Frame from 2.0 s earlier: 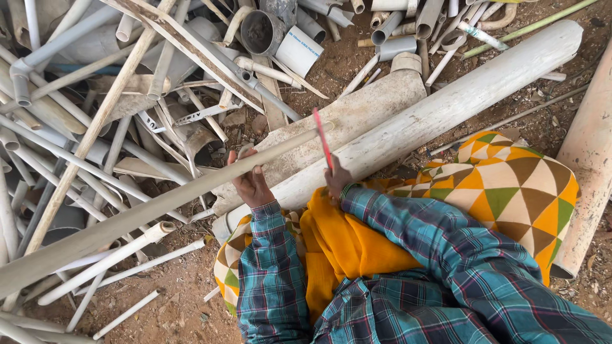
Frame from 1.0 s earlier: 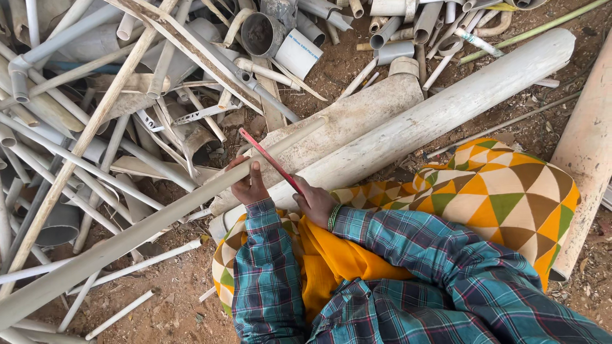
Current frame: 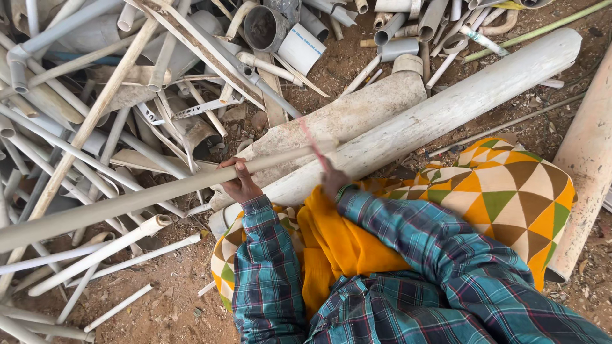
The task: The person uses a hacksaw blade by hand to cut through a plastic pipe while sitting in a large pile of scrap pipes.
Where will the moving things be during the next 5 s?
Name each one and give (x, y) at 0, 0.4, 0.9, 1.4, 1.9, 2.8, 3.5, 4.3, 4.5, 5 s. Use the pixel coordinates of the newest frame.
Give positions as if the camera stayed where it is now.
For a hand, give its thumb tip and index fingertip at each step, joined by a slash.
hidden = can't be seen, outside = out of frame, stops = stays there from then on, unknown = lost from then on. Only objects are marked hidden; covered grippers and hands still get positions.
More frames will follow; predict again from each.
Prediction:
long beige plastic pipe: (172, 190) (171, 189) (168, 195) (173, 202) (177, 203) (207, 189) (208, 191) (197, 185) (169, 198) (156, 154)
red hacksaw blade: (314, 145) (297, 146) (329, 149) (310, 142) (288, 151) (289, 150) (336, 153) (297, 146) (331, 146) (310, 135)
left hand: (239, 161)/(237, 159) (247, 162)/(241, 160) (245, 164)/(236, 162) (248, 161)/(237, 159) (256, 163)/(245, 160) (256, 164)/(243, 162) (254, 166)/(243, 165) (256, 157)/(246, 154) (267, 158)/(257, 155) (277, 138)/(262, 136)
right hand: (321, 173)/(324, 154) (311, 180)/(313, 162) (327, 175)/(330, 164) (319, 171)/(323, 165) (312, 185)/(313, 174) (306, 184)/(308, 176) (330, 172)/(332, 172) (320, 177)/(320, 173) (335, 174)/(336, 175) (324, 169)/(324, 160)

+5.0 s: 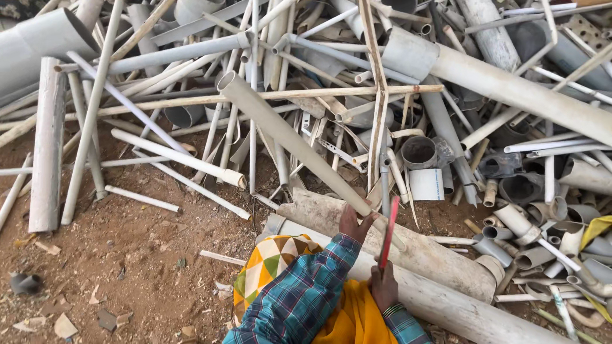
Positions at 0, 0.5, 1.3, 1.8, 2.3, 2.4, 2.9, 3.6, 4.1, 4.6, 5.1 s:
long beige plastic pipe: (298, 146) (301, 138) (306, 135) (305, 135) (293, 134) (288, 139) (288, 142) (286, 166) (266, 142) (291, 141) (305, 142)
red hacksaw blade: (388, 232) (385, 221) (398, 226) (393, 218) (385, 219) (395, 223) (405, 240) (365, 223) (380, 223) (400, 221) (414, 243)
left hand: (378, 213)/(368, 202) (382, 205)/(370, 195) (385, 207)/(373, 195) (386, 207)/(375, 196) (382, 203)/(369, 192) (380, 202)/(368, 192) (378, 204)/(369, 194) (364, 203)/(356, 194) (367, 201)/(361, 196) (375, 199)/(369, 187) (386, 200)/(376, 188)
right hand: (376, 265)/(380, 258) (375, 263)/(378, 254) (381, 259)/(384, 251) (380, 261)/(383, 254) (374, 263)/(378, 257) (378, 258)/(383, 255) (380, 257)/(385, 256) (360, 269)/(366, 258) (368, 263)/(372, 255) (381, 256)/(387, 253) (393, 256)/(398, 253)

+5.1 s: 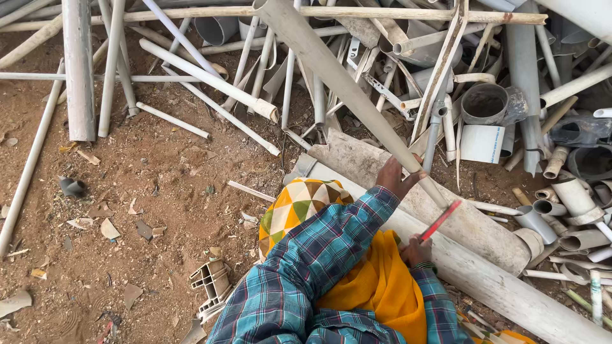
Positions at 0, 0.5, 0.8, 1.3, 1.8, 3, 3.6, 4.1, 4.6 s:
long beige plastic pipe: (349, 92) (355, 84) (334, 86) (317, 93) (325, 132) (335, 137) (335, 142) (337, 144) (336, 138)
red hacksaw blade: (439, 222) (435, 225) (423, 195) (426, 214) (416, 226) (376, 184) (409, 227) (409, 231) (404, 221)
left hand: (426, 174)/(418, 159) (422, 170)/(416, 161) (415, 169)/(410, 159) (403, 176)/(402, 165) (386, 174)/(381, 167) (376, 170)/(371, 161) (378, 171)/(375, 162) (382, 176)/(379, 167) (377, 168)/(372, 164)
right hand: (412, 230)/(418, 228) (408, 229)/(411, 229) (396, 231)/(404, 225) (397, 236)/(402, 234) (389, 236)/(395, 235) (361, 228)/(368, 222) (381, 237)/(383, 240) (381, 235)/(385, 237) (377, 237)/(380, 238)

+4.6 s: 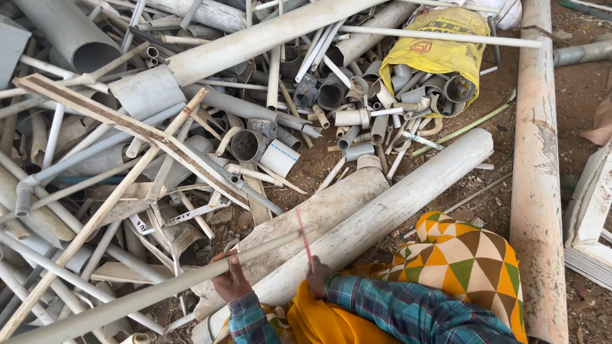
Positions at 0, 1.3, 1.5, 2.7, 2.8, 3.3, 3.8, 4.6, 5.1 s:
long beige plastic pipe: (177, 285) (176, 279) (177, 279) (164, 274) (164, 275) (168, 273) (169, 281) (145, 284) (155, 280)
red hacksaw blade: (305, 238) (319, 239) (259, 253) (310, 239) (274, 243) (262, 249) (275, 249) (274, 238) (284, 229)
left hand: (231, 256)/(228, 255) (245, 254)/(236, 252) (241, 255)/(232, 253) (243, 255)/(229, 249) (247, 252)/(233, 248) (250, 252)/(235, 248) (249, 253)/(237, 250) (255, 243)/(246, 241) (262, 240)/(252, 234)
right hand: (306, 271)/(310, 267) (310, 268)/(313, 264) (287, 296)/(285, 284) (308, 265)/(312, 262) (294, 283)/(295, 273) (291, 291)/(291, 279) (295, 285)/(295, 273) (295, 276)/(294, 262) (302, 269)/(304, 257)

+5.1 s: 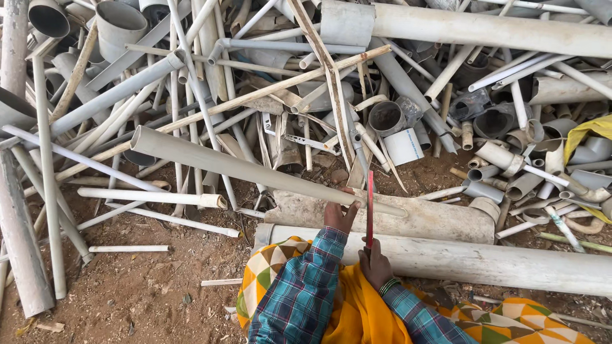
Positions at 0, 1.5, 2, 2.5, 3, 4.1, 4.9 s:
long beige plastic pipe: (266, 177) (250, 167) (247, 164) (244, 163) (244, 164) (246, 166) (247, 171)
red hacksaw blade: (370, 209) (376, 220) (359, 215) (340, 210) (341, 211) (388, 223) (382, 220)
left hand: (358, 204)/(352, 194) (343, 200)/(340, 200) (340, 200)/(337, 198) (335, 200)/(330, 194) stops
right hand: (364, 251)/(371, 243) (366, 250)/(368, 244) (353, 251)/(355, 243) (347, 256)/(348, 248) (348, 253)/(350, 246) (371, 249)/(373, 250) (368, 248)/(373, 245)

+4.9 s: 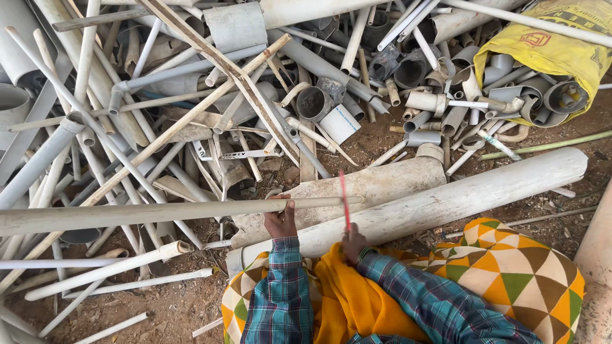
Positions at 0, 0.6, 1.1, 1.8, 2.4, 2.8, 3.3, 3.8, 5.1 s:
red hacksaw blade: (345, 201) (348, 202) (338, 200) (334, 196) (353, 202) (355, 201) (357, 200) (349, 203) (356, 199)

